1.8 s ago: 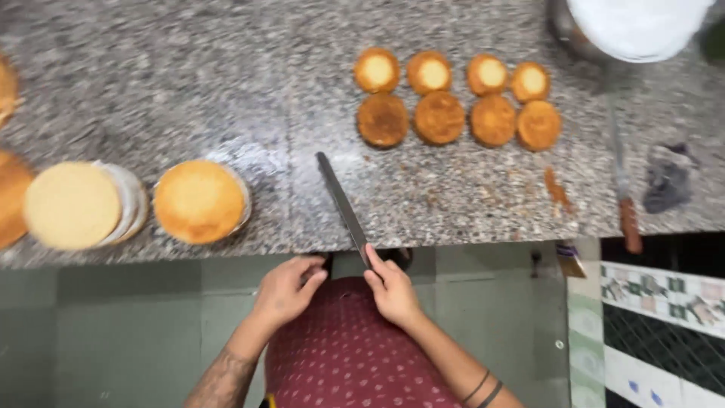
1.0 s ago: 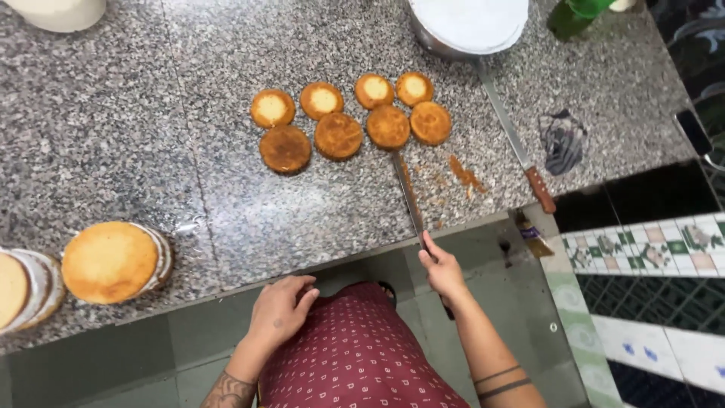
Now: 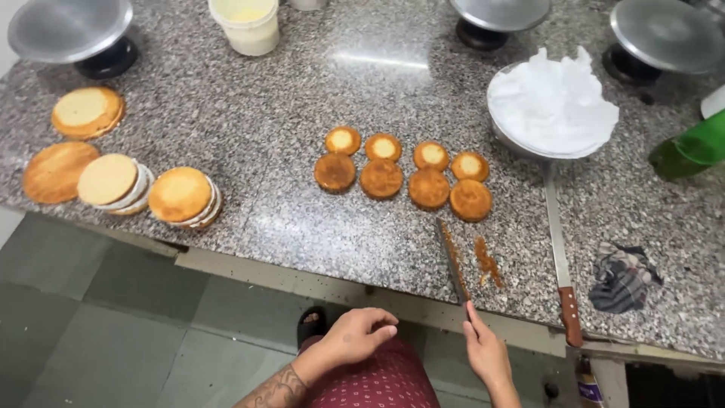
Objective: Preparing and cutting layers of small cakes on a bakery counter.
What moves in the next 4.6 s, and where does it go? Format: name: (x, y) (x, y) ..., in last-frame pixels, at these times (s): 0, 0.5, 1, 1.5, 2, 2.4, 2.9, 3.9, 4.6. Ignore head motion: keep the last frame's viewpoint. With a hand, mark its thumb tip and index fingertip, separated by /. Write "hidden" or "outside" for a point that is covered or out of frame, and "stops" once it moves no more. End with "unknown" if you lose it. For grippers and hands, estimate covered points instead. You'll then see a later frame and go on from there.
long palette knife with black handle: (460, 283) (482, 312) (479, 407) (510, 347) (476, 299) (501, 272) (505, 295) (432, 342) (420, 299)
pile of brown cake crumbs: (487, 263) (487, 263) (487, 263) (487, 263) (455, 254) (453, 259) (453, 259) (384, 298) (374, 303)
left hand: (392, 331)/(393, 322) (388, 308)/(391, 305) (385, 314)/(388, 322) (378, 281)/(383, 289) (415, 306)/(419, 304) (399, 320)/(403, 318) (390, 304)/(413, 314) (383, 292)/(403, 302) (366, 291)/(383, 294)
right hand: (465, 322)/(471, 301) (465, 332)/(457, 341) outside (497, 385)/(508, 383) (496, 343)/(499, 312) (530, 303)/(512, 278) (531, 330)/(517, 305) (463, 375)/(446, 340) (466, 308)/(460, 284)

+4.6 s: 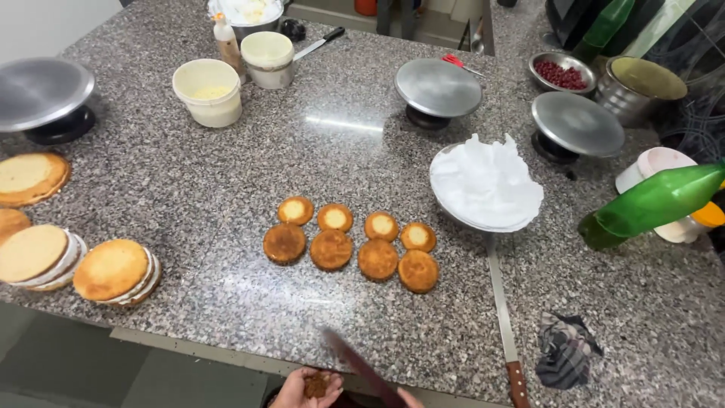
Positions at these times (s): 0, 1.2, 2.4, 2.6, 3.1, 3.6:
long palette knife with black handle: (369, 375) (409, 347) outside outside outside (302, 378)
pile of brown cake crumbs: (316, 384) (269, 402) (337, 394) (336, 401) (274, 391) hidden
left hand: (315, 366)/(331, 370) (281, 379)/(294, 381) (341, 386)/(357, 390) (344, 387)/(361, 390) (297, 361)/(306, 369) outside
right hand: (416, 384)/(410, 357) (406, 367)/(413, 350) outside outside outside outside/(314, 396)

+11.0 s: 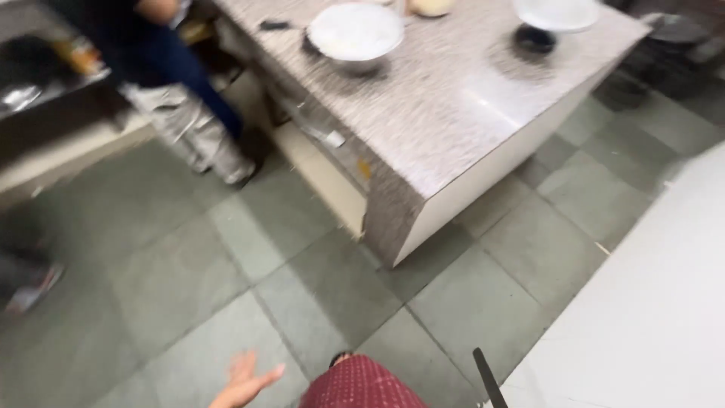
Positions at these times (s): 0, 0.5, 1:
left hand: (279, 370)/(252, 350) (492, 191)/(484, 168) (556, 125)/(551, 106)

